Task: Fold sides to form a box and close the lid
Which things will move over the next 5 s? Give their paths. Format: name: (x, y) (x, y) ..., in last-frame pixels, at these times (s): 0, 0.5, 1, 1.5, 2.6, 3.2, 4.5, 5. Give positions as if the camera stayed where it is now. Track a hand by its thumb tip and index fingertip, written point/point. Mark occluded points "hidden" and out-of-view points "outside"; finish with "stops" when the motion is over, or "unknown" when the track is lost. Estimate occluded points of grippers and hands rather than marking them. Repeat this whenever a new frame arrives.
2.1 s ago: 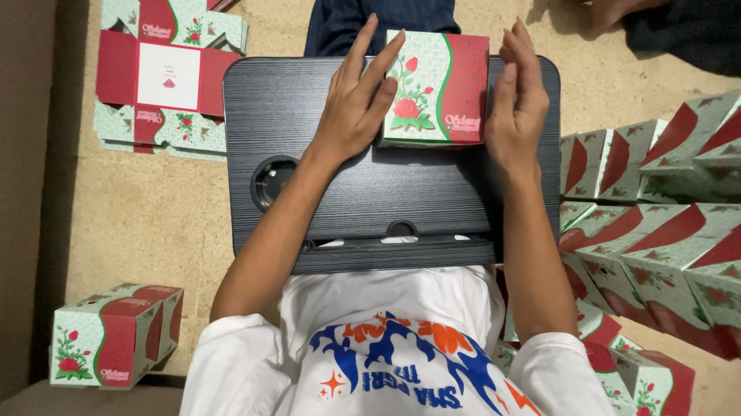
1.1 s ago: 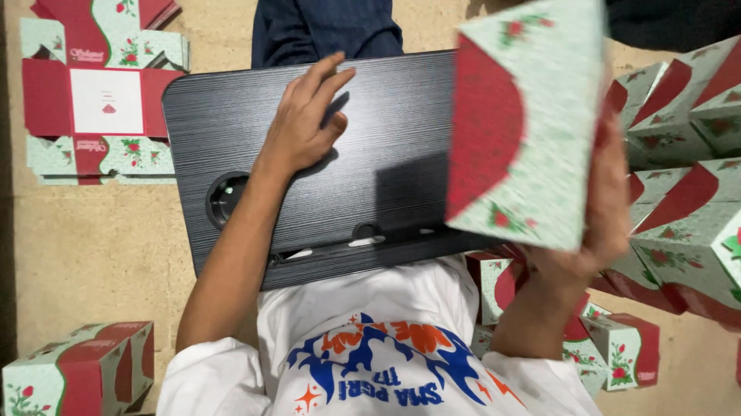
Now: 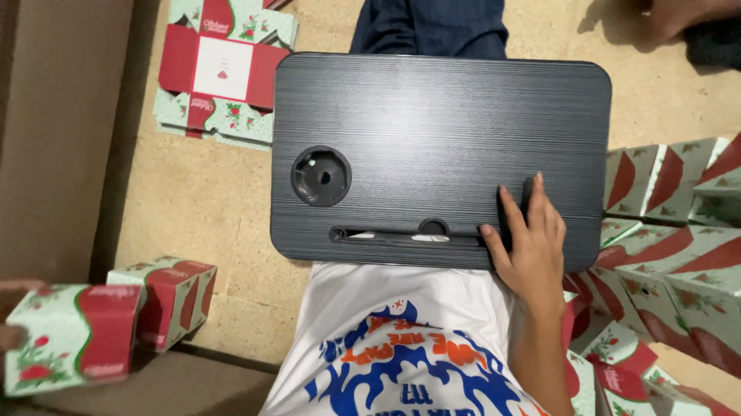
assembled red and green floral gift box: (74, 335) (110, 331) stops
flat die-cut floral cardboard box blank: (226, 55) (226, 55) (226, 55) (221, 62) (229, 71) (231, 65) (193, 42) (190, 35)
left hand: (37, 333)/(49, 284) (79, 309)/(99, 277) (215, 162)/(223, 121) (231, 146)/(238, 124) (230, 137)/(233, 137) (227, 143)/(240, 137) (159, 103)/(158, 94) (155, 100)/(149, 87)

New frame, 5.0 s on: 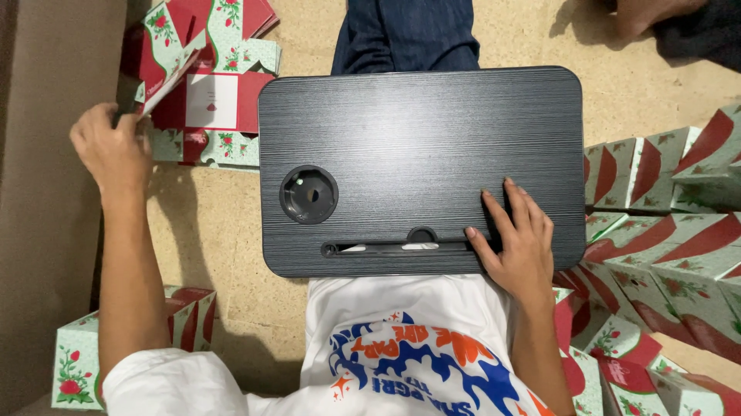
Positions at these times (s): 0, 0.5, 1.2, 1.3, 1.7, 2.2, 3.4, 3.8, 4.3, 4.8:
flat die-cut floral cardboard box blank: (169, 67) (66, 65) (430, 119) (437, 112) (447, 98) (415, 160) (400, 134) (392, 131) stops
left hand: (141, 129)/(134, 117) outside/(9, 119) (445, 214)/(479, 239) (447, 215)/(493, 225) (407, 234)/(469, 279) (448, 185)/(442, 162) outside (481, 112)/(483, 92) (484, 111)/(485, 89) (485, 113)/(490, 94)
right hand: (471, 231)/(485, 194) (471, 229)/(484, 193) (486, 206)/(507, 169) (499, 199)/(521, 166) (523, 159)/(528, 134) (537, 170)/(550, 128) (480, 157)/(472, 130) (501, 117)/(498, 111) (495, 94)/(504, 87) (500, 98)/(504, 85)

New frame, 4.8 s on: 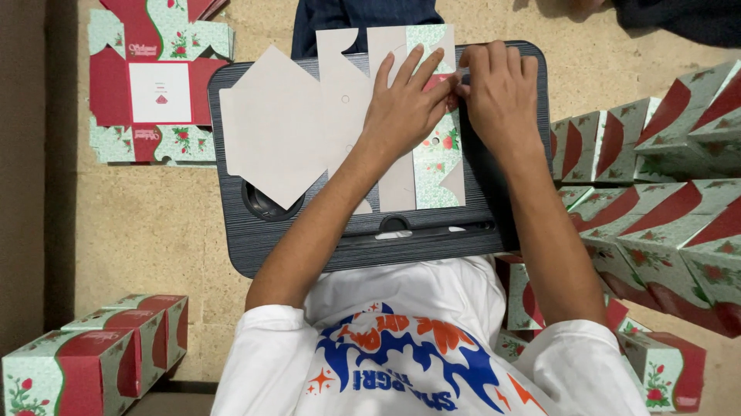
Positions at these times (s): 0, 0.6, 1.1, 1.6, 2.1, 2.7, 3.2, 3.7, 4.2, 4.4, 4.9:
flat die-cut floral cardboard box blank: (357, 118) (354, 119) (375, 137) (412, 135) (361, 137) (366, 136) (367, 134) (365, 133) (361, 137) (379, 138) (415, 136)
left hand: (451, 95)/(455, 75) (460, 104)/(456, 73) (459, 79)/(471, 49) (406, 151)/(408, 102) (277, 40)/(272, 21) (409, 110)/(410, 80) (409, 106)/(413, 76) (406, 107)/(409, 77) (406, 111)/(407, 75) (354, 70)/(358, 32) (325, 82)/(329, 52)
right hand: (465, 79)/(468, 65) (464, 151)/(471, 125) (456, 174)/(486, 119) (555, 128)/(522, 116) (392, 160)/(390, 131) (420, 83)/(432, 76) (425, 80)/(436, 60) (428, 133)/(441, 114) (410, 195)/(425, 155) (380, 233)/(393, 173) (520, 209)/(512, 209)

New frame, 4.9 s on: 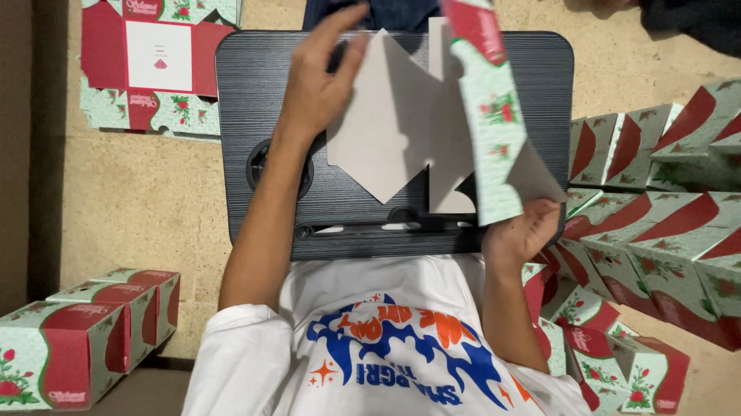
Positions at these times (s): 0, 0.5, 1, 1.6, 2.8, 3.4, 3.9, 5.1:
flat die-cut floral cardboard box blank: (446, 121) (358, 112) (359, 128) (361, 131) (360, 130) (395, 132) (394, 128) (378, 130)
left hand: (360, 53)/(365, 21) (290, 46)/(323, 58) (299, 31)/(299, 8) (433, 102)/(435, 67) (431, 98)/(434, 63) outside (323, 57)/(294, 48) (301, 79)/(380, 27)
right hand: (544, 205)/(533, 205) (404, 211)/(394, 169) (350, 243)/(346, 191) (449, 59)/(452, 58) (434, 185)/(446, 148) (423, 203)/(439, 159) (398, 207)/(428, 149) (399, 219)/(401, 183)

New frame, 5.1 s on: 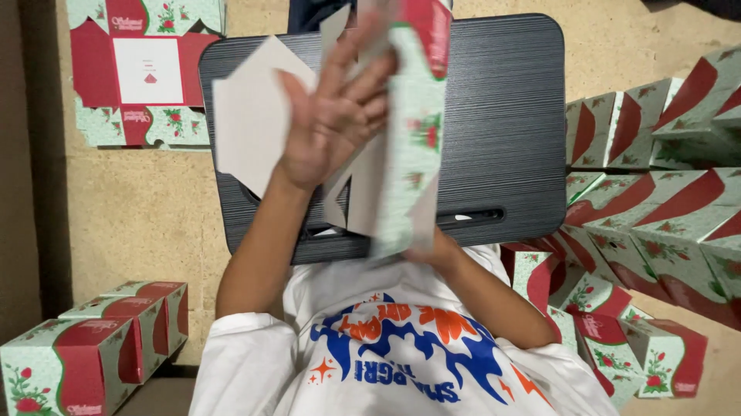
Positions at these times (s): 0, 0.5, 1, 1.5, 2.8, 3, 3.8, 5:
flat die-cut floral cardboard box blank: (365, 129) (342, 92) (337, 96) (341, 95) (341, 94) (341, 93) (338, 89) (348, 91)
left hand: (276, 85)/(355, 25) (421, 142)/(421, 108) (415, 140)/(411, 116) (437, 132)/(427, 112) (431, 125)/(428, 116) (431, 126)/(427, 115) (437, 126)/(424, 113) (449, 74)/(447, 43)
right hand: (395, 217)/(395, 181) (495, 120)/(492, 87) (460, 136)/(459, 120) (456, 117)/(490, 74) (459, 146)/(441, 135) (473, 141)/(453, 130) (524, 61)/(508, 48) (477, 82)/(460, 59)

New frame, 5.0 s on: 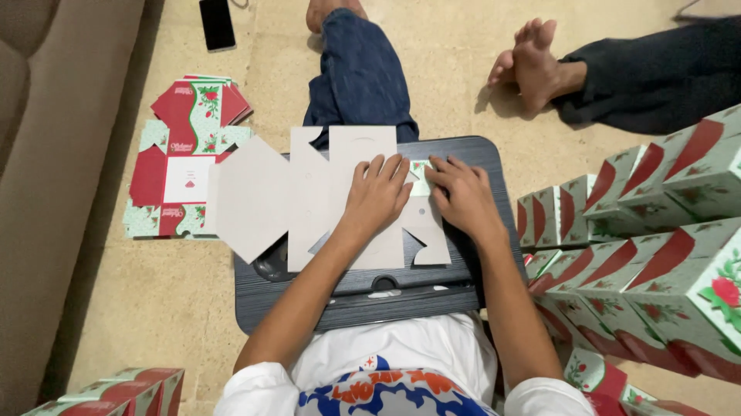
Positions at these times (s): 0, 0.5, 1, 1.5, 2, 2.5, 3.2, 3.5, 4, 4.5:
flat die-cut floral cardboard box blank: (336, 199) (336, 209) (336, 208) (336, 211) (365, 211) (362, 208) (359, 210) (357, 207) (364, 208) (364, 207)
left hand: (411, 184)/(408, 163) (413, 190)/(407, 166) (411, 190)/(400, 167) (408, 187)/(402, 165) (388, 187)/(363, 147) (377, 186)/(348, 152) (366, 184)/(363, 177) (366, 182)/(364, 172) stops
right hand: (434, 188)/(420, 173) (416, 175)/(409, 169) (436, 173)/(422, 170) (462, 171)/(460, 175) (425, 186)/(423, 165) (424, 150)/(430, 139) (382, 199)/(380, 184) (375, 221)/(366, 200) (366, 179)/(365, 166) (395, 170)/(381, 167)

